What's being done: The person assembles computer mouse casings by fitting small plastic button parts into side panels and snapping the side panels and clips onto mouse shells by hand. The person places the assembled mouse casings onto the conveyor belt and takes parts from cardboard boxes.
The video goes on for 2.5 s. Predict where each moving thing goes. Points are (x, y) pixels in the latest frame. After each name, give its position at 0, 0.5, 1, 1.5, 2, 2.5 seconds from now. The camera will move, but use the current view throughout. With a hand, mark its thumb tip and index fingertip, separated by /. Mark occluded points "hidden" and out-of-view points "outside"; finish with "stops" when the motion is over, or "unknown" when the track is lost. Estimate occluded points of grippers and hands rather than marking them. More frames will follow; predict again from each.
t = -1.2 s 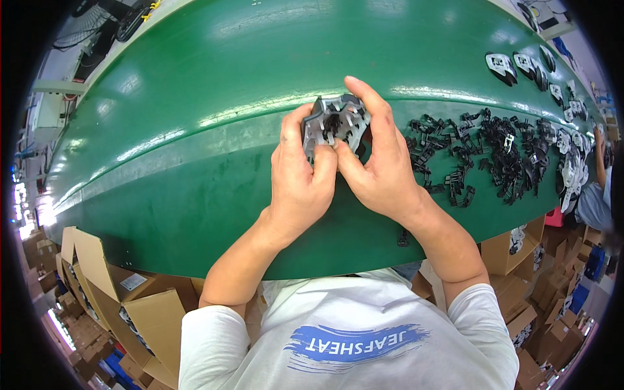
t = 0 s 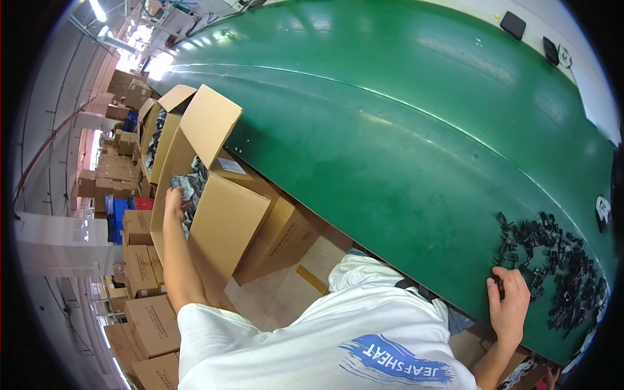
grey and black mouse shell: (603, 212) (603, 212) (603, 212) (589, 193) (510, 214) (501, 243)
small black plastic button part: hidden (496, 263) (517, 267) (518, 267) (539, 241) (528, 250)
left hand: (182, 189)/(179, 185) (186, 124)/(185, 119) (582, 177)/(585, 168) (596, 192)/(590, 185) (490, 184)/(515, 205) (491, 227)/(508, 230)
right hand: (490, 283)/(499, 268) (478, 268)/(481, 264) (493, 264)/(499, 261) (493, 267)/(498, 265) (510, 249)/(517, 244) (509, 247)/(513, 253)

